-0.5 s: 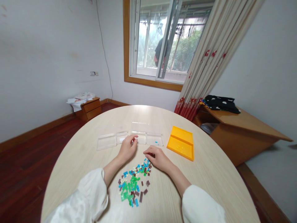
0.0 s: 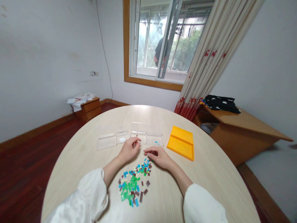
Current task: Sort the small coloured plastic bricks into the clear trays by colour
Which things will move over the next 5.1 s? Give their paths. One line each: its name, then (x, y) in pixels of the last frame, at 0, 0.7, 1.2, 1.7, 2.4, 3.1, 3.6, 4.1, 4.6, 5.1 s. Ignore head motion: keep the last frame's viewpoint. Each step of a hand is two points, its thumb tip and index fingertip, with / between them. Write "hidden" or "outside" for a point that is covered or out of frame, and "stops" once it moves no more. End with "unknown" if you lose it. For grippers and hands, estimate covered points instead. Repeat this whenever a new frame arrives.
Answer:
small blue brick: (145, 160) (145, 160) (144, 158) (145, 153) (159, 139) (161, 138) hidden hidden hidden (162, 142)
small blue brick: hidden hidden hidden hidden hidden (147, 160) (145, 149) (147, 149) (161, 140) (161, 141)
left hand: (139, 143)/(141, 143) (145, 162)/(148, 159) (141, 158)/(146, 159) (145, 153)/(144, 154) (145, 157)/(148, 158) (146, 160)/(148, 162) (145, 149)/(145, 151) (146, 149)/(146, 152) (143, 160)/(147, 162) (140, 155)/(142, 157)
right hand: (148, 156)/(143, 155) (156, 157)/(150, 158) (154, 158)/(149, 158) (145, 153)/(146, 159) (159, 140)/(157, 140) (161, 140)/(159, 136) (148, 151)/(146, 148) (146, 151)/(145, 151) (163, 140)/(161, 139) (159, 152)/(158, 155)

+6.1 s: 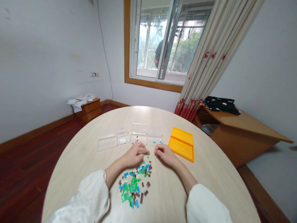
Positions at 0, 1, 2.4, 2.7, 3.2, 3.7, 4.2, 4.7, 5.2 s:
small green brick: (148, 157) hidden (137, 155) stops
small brown brick: (150, 162) (149, 161) (136, 142) (136, 142) hidden hidden hidden hidden hidden
small brown brick: hidden hidden (151, 166) (150, 164) (149, 153) (148, 153) (147, 153) (145, 153) (143, 150)
small brown brick: hidden hidden (153, 168) (153, 165) (150, 155) (147, 154) stops
left hand: (141, 156)/(150, 156) (144, 160)/(150, 162) (136, 139)/(134, 128) (139, 142)/(139, 139) (144, 152)/(147, 152) (147, 155)/(148, 154) (145, 153)/(146, 154) (145, 154)/(147, 154) (142, 150)/(144, 153)
right hand: (157, 152)/(156, 155) (159, 152)/(157, 154) (153, 170)/(148, 166) (152, 166)/(149, 166) (151, 154)/(149, 153) (151, 151)/(149, 153) (155, 155)/(150, 157) stops

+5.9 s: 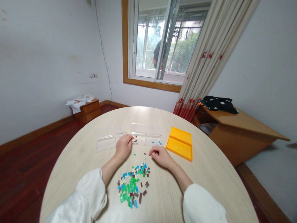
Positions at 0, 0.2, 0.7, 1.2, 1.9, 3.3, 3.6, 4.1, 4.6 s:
small brown brick: (144, 154) (144, 154) (144, 154) (145, 154) (136, 139) (135, 140) (135, 140) hidden hidden
small blue brick: hidden hidden hidden hidden hidden (145, 164) (145, 164) (145, 163) (145, 152)
left hand: (130, 140)/(134, 140) (130, 140)/(133, 140) (132, 139)/(132, 141) (145, 155)/(147, 156) (136, 140)/(137, 142) (139, 155)/(144, 155) (139, 156)/(144, 156) (138, 153)/(137, 157) (137, 152)/(136, 155)
right hand: (154, 155)/(149, 157) (154, 155)/(149, 157) (154, 155)/(149, 157) (153, 155)/(149, 157) (153, 155)/(149, 157) (152, 156)/(146, 157) (153, 156)/(149, 158) (152, 162)/(146, 165) (152, 163)/(143, 165)

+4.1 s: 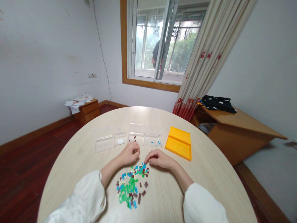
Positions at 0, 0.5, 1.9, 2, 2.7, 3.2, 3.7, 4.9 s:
small blue brick: (144, 164) (144, 152) (143, 152) (143, 151) (144, 153) (159, 140) hidden hidden
small blue brick: (143, 167) (143, 165) (142, 152) (142, 152) (142, 155) (142, 155) (142, 155) (152, 139)
left hand: (137, 154)/(136, 157) (136, 152)/(136, 155) (141, 154)/(142, 154) (141, 153)/(142, 154) (138, 149)/(141, 151) (137, 157)/(141, 155) stops
right hand: (151, 162)/(145, 165) (151, 163)/(142, 165) (147, 155)/(143, 153) (146, 154)/(143, 151) (146, 154)/(143, 154) (161, 140)/(160, 136) (151, 147)/(148, 145) (155, 144)/(151, 140)

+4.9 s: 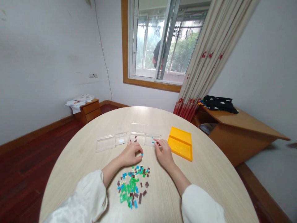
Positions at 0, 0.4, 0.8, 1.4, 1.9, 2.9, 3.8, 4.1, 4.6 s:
small blue brick: (142, 155) (143, 153) (143, 152) (144, 152) (151, 145) (154, 142) stops
small brown brick: hidden hidden hidden hidden hidden hidden (148, 169) (147, 168) (150, 153)
left hand: (141, 157)/(142, 155) (141, 154)/(142, 154) (142, 153)/(142, 153) (143, 153)/(143, 153) (143, 154)/(144, 150) (140, 148)/(141, 148) (135, 149)/(136, 152) (136, 151)/(137, 153) (137, 151)/(139, 153)
right hand: (155, 144)/(152, 140) (145, 156)/(141, 150) (144, 153)/(144, 155) (145, 151)/(144, 155) (152, 145)/(151, 148) (157, 142)/(155, 139) (150, 167)/(145, 168) (150, 169)/(145, 170) (149, 152)/(149, 155)

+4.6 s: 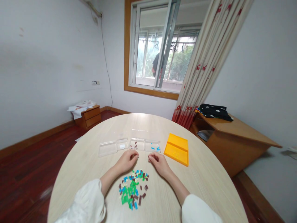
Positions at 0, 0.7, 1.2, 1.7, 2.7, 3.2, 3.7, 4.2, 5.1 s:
small brown brick: (149, 157) (143, 158) (136, 148) (132, 144) (134, 148) hidden hidden hidden hidden
small brown brick: hidden hidden hidden hidden (139, 166) (139, 166) (139, 166) (138, 166) (141, 160)
left hand: (137, 156)/(139, 158) (143, 159)/(143, 160) (135, 150)/(136, 151) (132, 145)/(133, 144) (137, 154)/(132, 160) (134, 153)/(137, 155) (136, 159)/(138, 160) (136, 161)/(138, 163) (138, 160)/(141, 159)
right hand: (149, 157)/(148, 159) (143, 156)/(143, 161) (142, 157)/(141, 161) (142, 160)/(141, 163) (147, 168)/(139, 169) (147, 166)/(140, 167) (146, 164)/(140, 163) (146, 164)/(140, 164) (148, 160)/(141, 156)

